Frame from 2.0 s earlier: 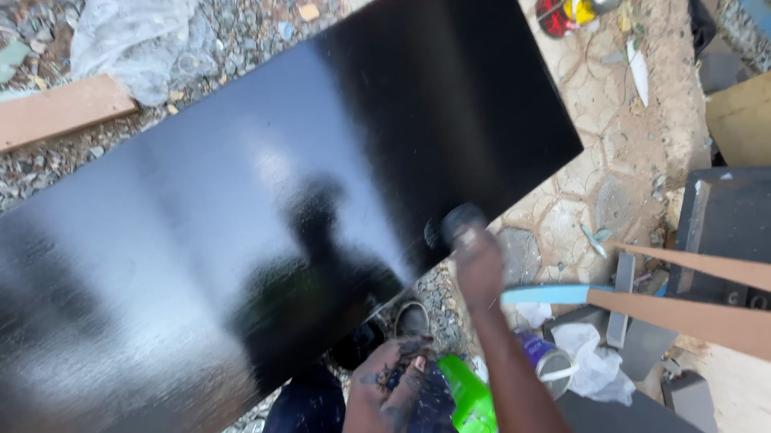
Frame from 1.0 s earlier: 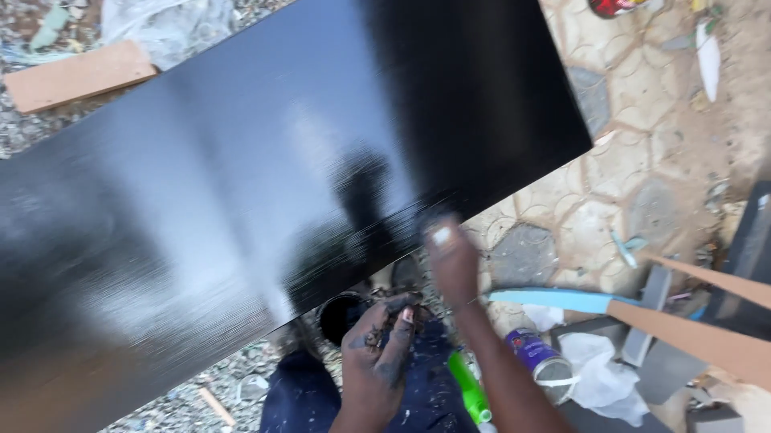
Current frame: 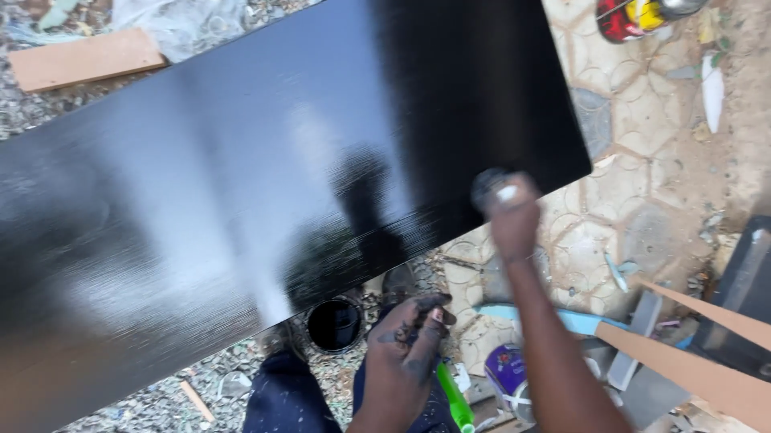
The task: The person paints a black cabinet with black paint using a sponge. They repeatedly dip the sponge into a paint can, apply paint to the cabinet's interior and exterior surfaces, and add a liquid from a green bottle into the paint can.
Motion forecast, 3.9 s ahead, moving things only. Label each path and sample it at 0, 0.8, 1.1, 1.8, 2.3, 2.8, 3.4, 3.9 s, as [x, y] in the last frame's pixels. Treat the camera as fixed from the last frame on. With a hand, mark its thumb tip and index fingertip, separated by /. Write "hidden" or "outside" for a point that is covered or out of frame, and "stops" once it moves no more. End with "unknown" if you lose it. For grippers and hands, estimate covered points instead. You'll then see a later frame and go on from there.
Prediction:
paint-soaked black sponge: [493, 190] [602, 117] [544, 135] [378, 312] [548, 214] [363, 299] [281, 374] [335, 308]
left hand: [433, 314]/[448, 306] [469, 288]/[482, 282] [482, 290]/[500, 296] [301, 413]/[318, 405] [499, 346]/[491, 316] [321, 421]/[332, 403] outside [290, 413]/[295, 403]
right hand: [489, 198]/[494, 194] [608, 121]/[606, 113] [547, 135]/[552, 135] [364, 310]/[376, 300] [559, 214]/[552, 216] [377, 299]/[366, 294] [274, 381]/[287, 368] [326, 313]/[333, 309]

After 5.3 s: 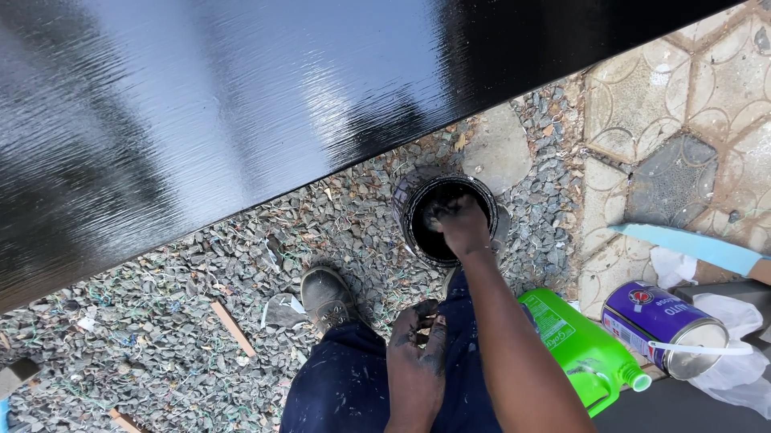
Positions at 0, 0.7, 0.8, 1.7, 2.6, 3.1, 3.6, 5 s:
paint-soaked black sponge: [437, 213] [439, 202] [438, 201] [432, 236] [428, 222] [476, 193] [468, 183] outside
open can of black paint: [446, 218] [446, 218] [446, 218] [446, 218] [446, 218] [443, 217] [415, 199] hidden
left hand: [437, 316]/[442, 311] [435, 316]/[439, 310] [435, 316]/[440, 312] [442, 310]/[448, 308] [435, 296]/[443, 299] [409, 253]/[404, 244] [391, 226]/[383, 215] unknown
right hand: [442, 222]/[446, 211] [439, 208]/[443, 192] [438, 207]/[443, 194] [433, 218]/[431, 214] [436, 208]/[438, 212] [498, 184]/[487, 177] [489, 184]/[477, 171] outside

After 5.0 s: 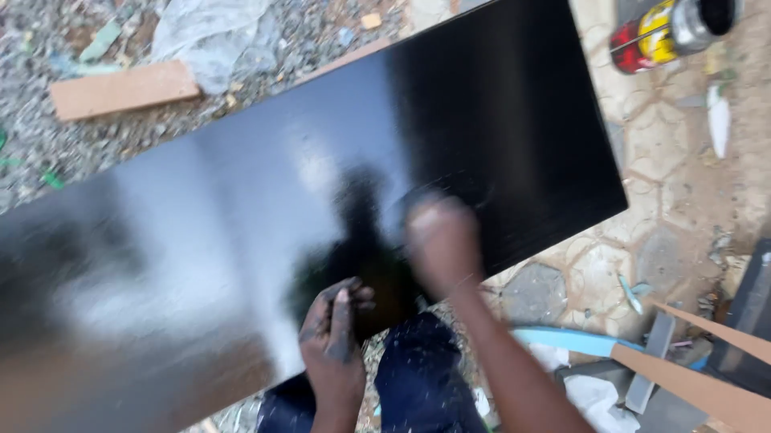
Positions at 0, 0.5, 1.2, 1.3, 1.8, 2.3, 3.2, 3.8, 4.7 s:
paint-soaked black sponge: [423, 204] [613, 133] [341, 263] [410, 229] [541, 166] [411, 199] [295, 230] [616, 69] [172, 428]
left hand: [345, 292]/[360, 283] [364, 266]/[376, 256] [275, 284]/[290, 273] [297, 273]/[313, 262] [321, 256]/[335, 248] [346, 244]/[361, 236] [280, 249]/[298, 235] [430, 194]/[440, 191] outside
right hand: [421, 225]/[410, 212] [617, 136]/[622, 127] [346, 275]/[334, 270] [414, 239]/[408, 241] [540, 164]/[545, 165] [420, 208]/[416, 208] [297, 244]/[297, 244] [618, 67]/[621, 68] [187, 423]/[168, 422]

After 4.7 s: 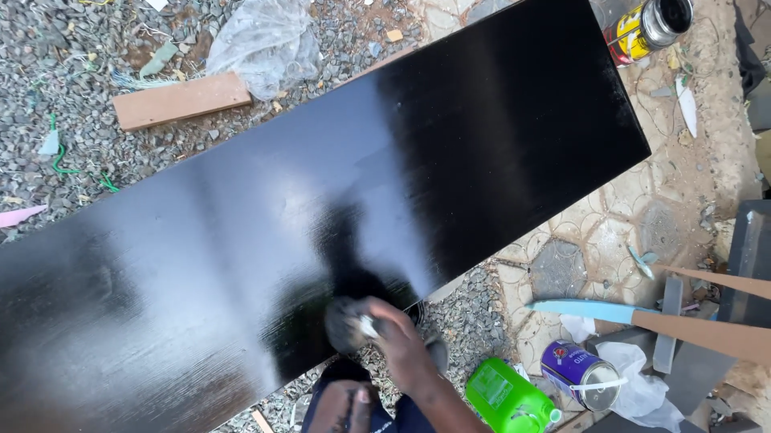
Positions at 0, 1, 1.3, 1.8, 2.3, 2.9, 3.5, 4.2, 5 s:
paint-soaked black sponge: [348, 324] [395, 295] [394, 302] [392, 315] [394, 318] [461, 337] [540, 91] [448, 107] [424, 119]
left hand: [363, 387]/[370, 398] [395, 367]/[392, 368] [391, 366]/[393, 367] [387, 364]/[391, 364] [386, 363]/[390, 363] [429, 383]/[436, 386] [473, 195]/[482, 202] [504, 128]/[511, 133] [440, 125]/[451, 134]
right hand: [362, 317]/[343, 321] [390, 302]/[396, 301] [393, 303]/[397, 304] [400, 306]/[398, 307] [399, 309]/[400, 308] [470, 345]/[456, 331] [543, 105]/[540, 96] [458, 111]/[449, 118] [432, 124]/[430, 129]

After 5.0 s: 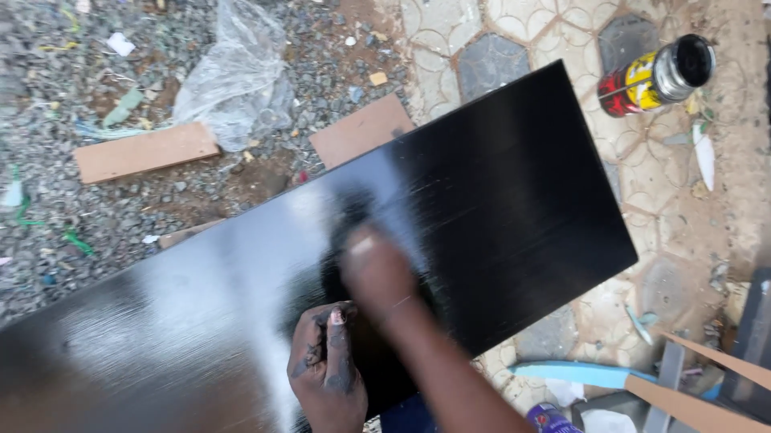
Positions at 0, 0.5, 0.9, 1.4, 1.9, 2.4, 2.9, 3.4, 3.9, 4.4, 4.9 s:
paint-soaked black sponge: [358, 238] [542, 139] [448, 180] [446, 158] [405, 169] [506, 121] [570, 71] [334, 174] [98, 330] outside [393, 377]
open can of black paint: outside outside outside outside outside outside outside outside outside outside [356, 389]
left hand: [332, 314]/[352, 312] [388, 263]/[405, 264] [338, 280]/[357, 277] [376, 244]/[394, 243] [350, 245]/[368, 244] [463, 186]/[473, 188] [554, 166]/[555, 182] [341, 262]/[360, 257] outside outside [325, 404]/[328, 390]
right hand: [366, 245]/[365, 249] [549, 143]/[547, 142] [450, 180]/[454, 182] [455, 166]/[449, 168] [405, 167]/[410, 173] [516, 124]/[507, 125] [581, 57]/[587, 59] [332, 178]/[345, 177] [109, 335]/[125, 317] outside [402, 388]/[401, 378]

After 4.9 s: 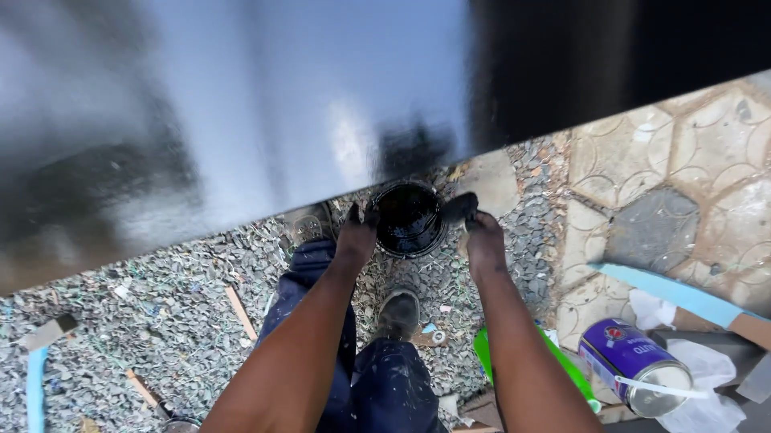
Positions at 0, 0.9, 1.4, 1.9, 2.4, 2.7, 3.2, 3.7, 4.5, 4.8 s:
paint-soaked black sponge: [460, 209] [323, 274] [326, 262] [328, 255] [312, 277] [305, 289] [305, 291] [308, 295] [317, 272] [311, 283]
open can of black paint: [408, 218] [290, 278] stops
left hand: [367, 225]/[372, 212] [250, 339]/[266, 322] [282, 354]/[287, 334] [277, 352]/[284, 334] [273, 350]/[281, 333] [266, 349]/[274, 331] [248, 341]/[260, 334] [269, 362]/[281, 346] [268, 348]/[277, 334] [266, 349]/[275, 337]
right hand: [472, 222]/[470, 213] [331, 278]/[333, 277] [326, 266]/[333, 260] [327, 262]/[332, 258] [321, 268]/[324, 269] [307, 276]/[309, 276] [306, 280]/[313, 280] [309, 298]/[323, 281] [323, 262]/[322, 264] [316, 272]/[317, 274]

